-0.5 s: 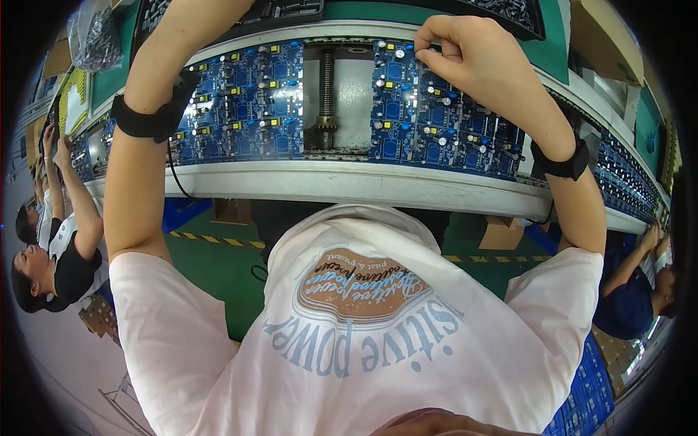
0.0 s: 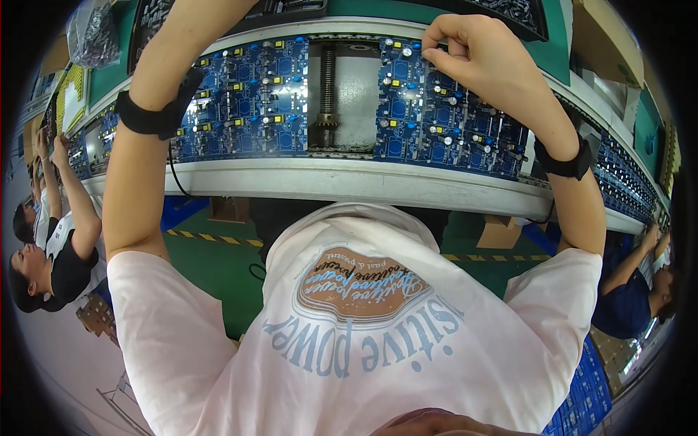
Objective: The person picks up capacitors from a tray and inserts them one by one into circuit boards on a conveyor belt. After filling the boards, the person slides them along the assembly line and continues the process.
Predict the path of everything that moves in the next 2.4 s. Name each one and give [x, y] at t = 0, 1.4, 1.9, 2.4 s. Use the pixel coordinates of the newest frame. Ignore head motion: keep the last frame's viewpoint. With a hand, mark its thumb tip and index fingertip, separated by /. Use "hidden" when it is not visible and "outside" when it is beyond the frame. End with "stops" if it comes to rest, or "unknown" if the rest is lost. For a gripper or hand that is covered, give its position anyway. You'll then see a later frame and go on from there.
small black capacitor: hidden [374, 44] [391, 90] hidden
small black capacitor: hidden hidden [509, 28] [495, 40]
left hand: outside [356, 44]/[382, 34] [379, 91]/[391, 77] [377, 94]/[403, 82]
right hand: [430, 51]/[432, 44] outside [504, 33]/[492, 30] [501, 33]/[485, 33]

